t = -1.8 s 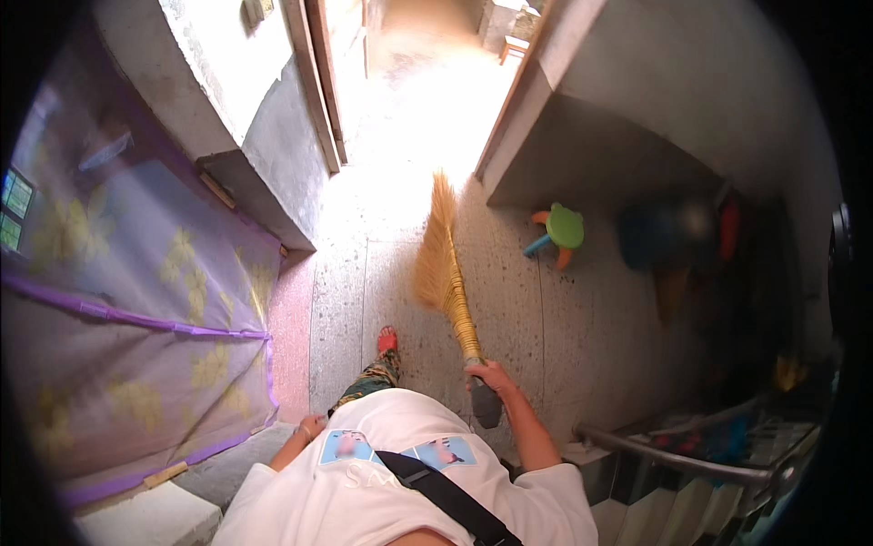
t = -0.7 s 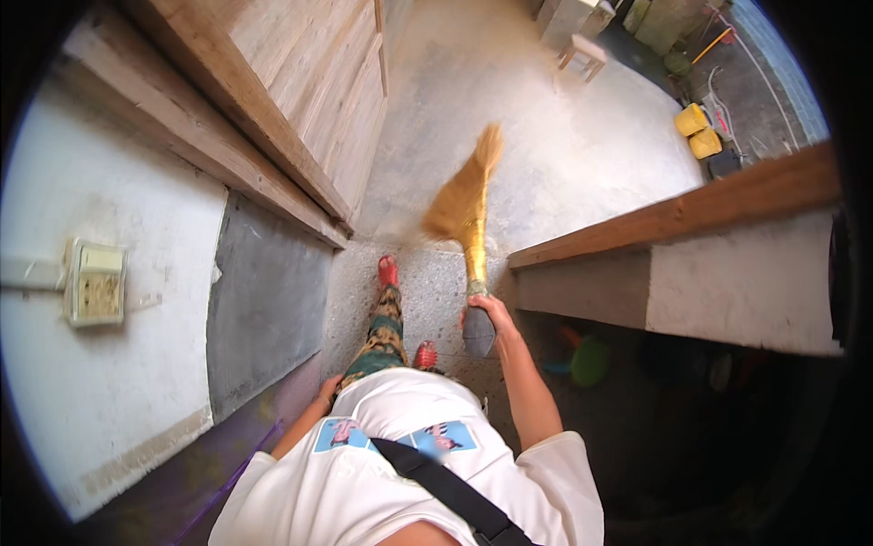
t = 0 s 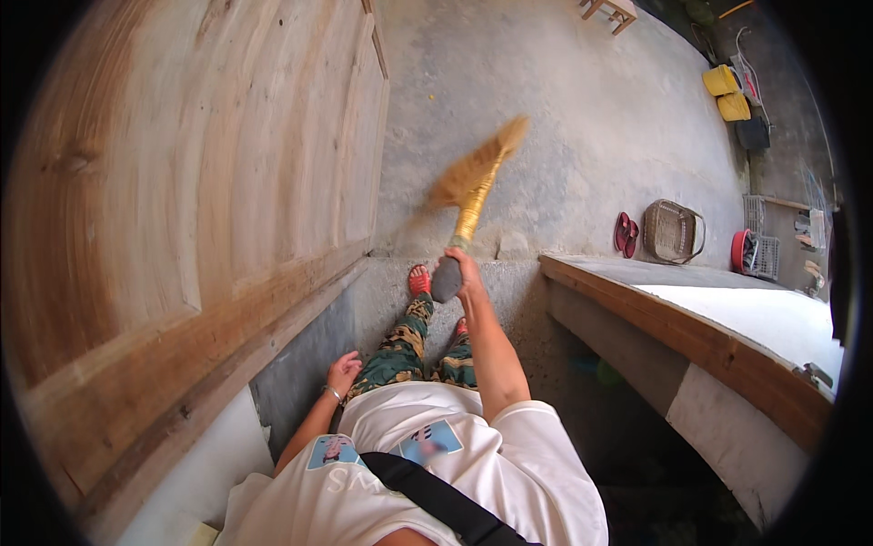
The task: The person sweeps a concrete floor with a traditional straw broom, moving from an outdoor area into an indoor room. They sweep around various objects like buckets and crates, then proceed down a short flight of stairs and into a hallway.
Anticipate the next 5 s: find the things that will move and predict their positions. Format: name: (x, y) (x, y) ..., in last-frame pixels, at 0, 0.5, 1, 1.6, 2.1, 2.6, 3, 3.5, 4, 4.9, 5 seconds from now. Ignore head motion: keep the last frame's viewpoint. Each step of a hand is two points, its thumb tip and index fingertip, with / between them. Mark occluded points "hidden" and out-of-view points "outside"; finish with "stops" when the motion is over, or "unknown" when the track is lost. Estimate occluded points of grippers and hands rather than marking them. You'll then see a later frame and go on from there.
straw broom with yellow-wrapped handle: (472, 202) (453, 219) (528, 230) (530, 230) (525, 189) (616, 215) (580, 140) (609, 67) (678, 150) (709, 146) (708, 135)
left hand: (357, 366)/(356, 352) (357, 366)/(358, 353) (363, 366)/(366, 356) (362, 358)/(365, 347) (354, 332)/(356, 321) (388, 239)/(390, 231) (430, 163)/(436, 163) (473, 95)/(473, 93) (536, 79)/(536, 78) (622, 60)/(621, 61) (631, 55)/(630, 57)
right hand: (446, 255)/(445, 257) (415, 269)/(418, 269) (482, 293)/(490, 289) (477, 293)/(486, 289) (503, 240)/(500, 239) (579, 233)/(588, 236) (540, 149)/(545, 154) (604, 106)/(606, 101) (651, 143)/(654, 150) (693, 135)/(693, 140) (697, 129)/(696, 134)

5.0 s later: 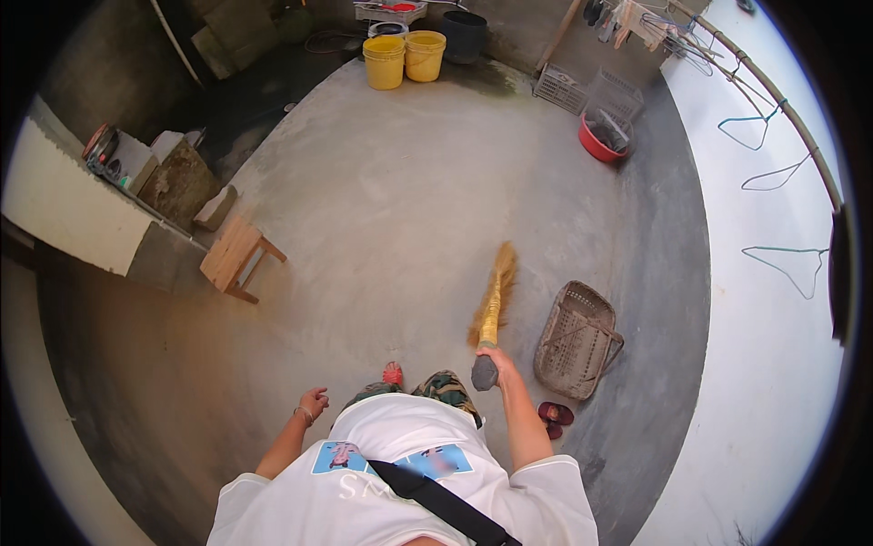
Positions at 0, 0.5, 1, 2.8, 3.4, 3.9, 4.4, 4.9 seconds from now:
straw broom with yellow-wrapped handle: (492, 308) (536, 226) (516, 179) (545, 99) (539, 46) (545, 38) (546, 42) (531, 61)
left hand: (326, 399)/(327, 390) (350, 323)/(350, 313) (381, 263)/(381, 257) (465, 121)/(465, 121) (482, 89)/(479, 90) (514, 88)/(509, 88) stops
right hand: (480, 354)/(485, 350) (515, 271)/(522, 267) (511, 212)/(515, 211) (551, 114)/(556, 117) (551, 56)/(548, 62) (551, 43)/(548, 47) (554, 47)/(554, 50) (546, 73)/(546, 74)

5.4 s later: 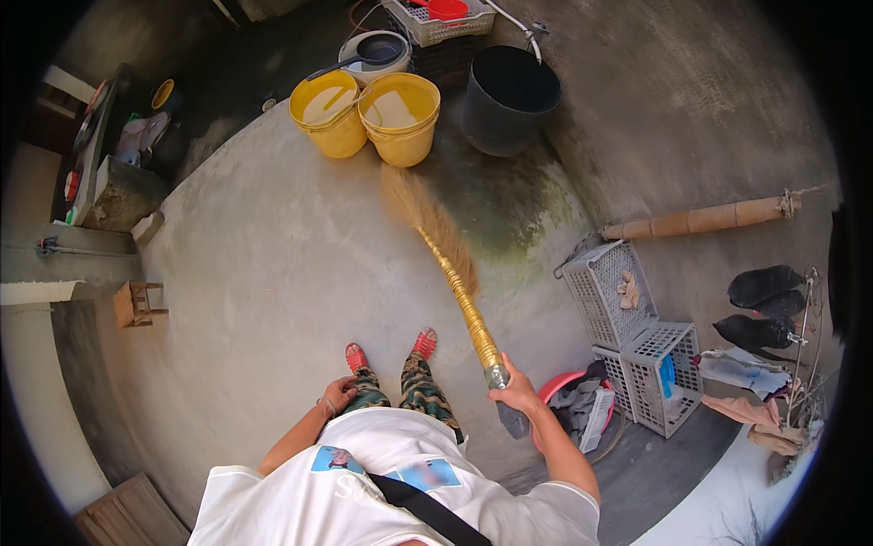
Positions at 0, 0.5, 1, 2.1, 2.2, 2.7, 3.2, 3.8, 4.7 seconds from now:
straw broom with yellow-wrapped handle: (457, 291) (382, 331) (357, 271) (338, 355) (320, 362) (219, 390) (241, 236) (197, 226) (145, 289)
left hand: (354, 392)/(357, 378) (340, 416)/(340, 404) (319, 438)/(317, 428) (312, 435)/(311, 425) (312, 438)/(311, 429) (310, 458)/(310, 450) (290, 418)/(289, 411) (246, 363)/(244, 358) (229, 336)/(232, 334)
right hand: (492, 393)/(509, 351) (420, 406)/(429, 369) (386, 339)/(397, 300) (367, 429)/(379, 397) (351, 427)/(359, 402) (259, 424)/(262, 396) (272, 287)/(275, 263) (222, 229)/(233, 212) (162, 267)/(163, 259)

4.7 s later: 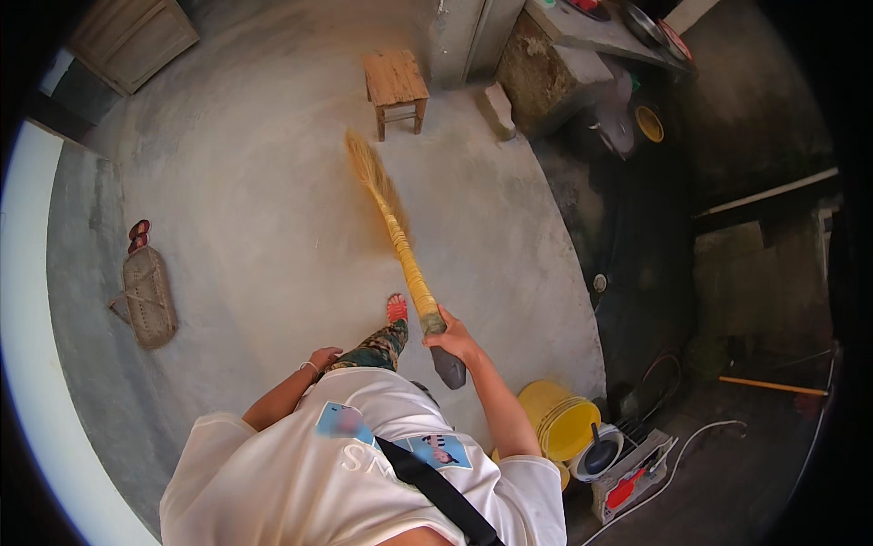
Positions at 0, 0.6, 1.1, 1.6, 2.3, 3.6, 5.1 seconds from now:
straw broom with yellow-wrapped handle: (404, 253) (390, 192) (416, 158) (367, 253) (356, 207) (355, 125) (285, 86)
left hand: (340, 357)/(343, 349) (358, 357)/(357, 350) (428, 325)/(420, 319) (473, 339)/(463, 336) (483, 350)/(474, 349) (432, 238)/(421, 237) (339, 261)/(337, 260)
right hand: (430, 341)/(444, 305) (418, 247)/(426, 227) (449, 182)/(451, 191) (452, 240)/(445, 238) (419, 212)/(405, 205) (415, 113)/(404, 115) (313, 89)/(315, 92)

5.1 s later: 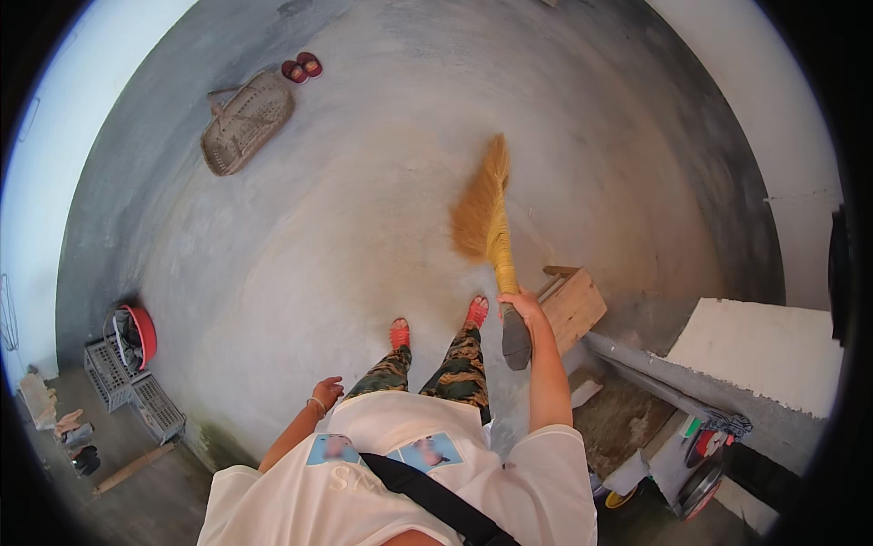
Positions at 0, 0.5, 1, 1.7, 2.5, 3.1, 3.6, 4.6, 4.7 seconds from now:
straw broom with yellow-wrapped handle: (498, 246) (540, 246) (616, 229) (593, 176) (506, 105) (569, 125) (659, 229) (659, 128) (666, 135)
left hand: (341, 388)/(343, 379) (424, 330)/(423, 320) (436, 321)/(436, 312) (439, 252)/(438, 243) (386, 217)/(387, 214) (439, 190)/(439, 187) (523, 196)/(524, 192) (580, 147)/(577, 146) (584, 146)/(580, 145)
right hand: (497, 300)/(499, 293) (556, 303)/(554, 297) (609, 285)/(612, 274) (590, 232)/(593, 220) (527, 146)/(525, 148) (579, 175)/(578, 170) (654, 268)/(654, 268) (662, 155)/(657, 155) (669, 161)/(665, 163)

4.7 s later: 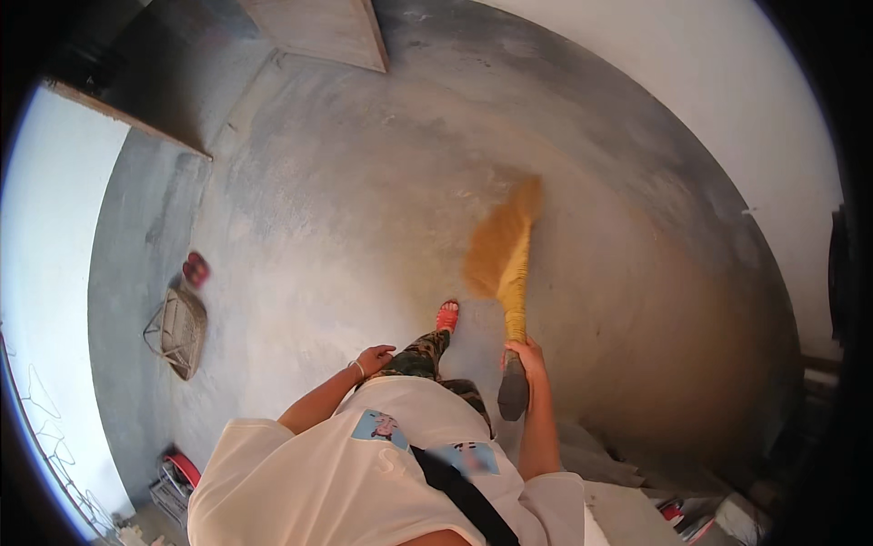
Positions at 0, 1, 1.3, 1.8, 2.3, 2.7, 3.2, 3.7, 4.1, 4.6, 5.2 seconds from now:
straw broom with yellow-wrapped handle: (513, 284) (404, 164) (331, 122) (267, 125) (271, 82) (346, 85) (402, 115) (468, 139) (507, 167) (573, 234) (536, 180)
left hand: (391, 358)/(394, 349) (361, 362)/(363, 364) (313, 354)/(318, 357) (239, 309)/(248, 310) (209, 287)/(218, 289) (200, 266)/(209, 268) (205, 244)/(214, 247) (223, 242)/(233, 245) (250, 233)/(261, 236) (283, 214)/(294, 218) (389, 181)/(398, 185)
right hand: (507, 344)/(509, 337) (439, 207)/(439, 206) (371, 151)/(371, 151) (286, 140)/(289, 144) (278, 101)/(281, 104) (362, 110)/(358, 117) (387, 166)/(392, 169) (470, 183)/(459, 188) (489, 220)/(486, 222) (547, 270)/(549, 270) (529, 226)/(526, 228)

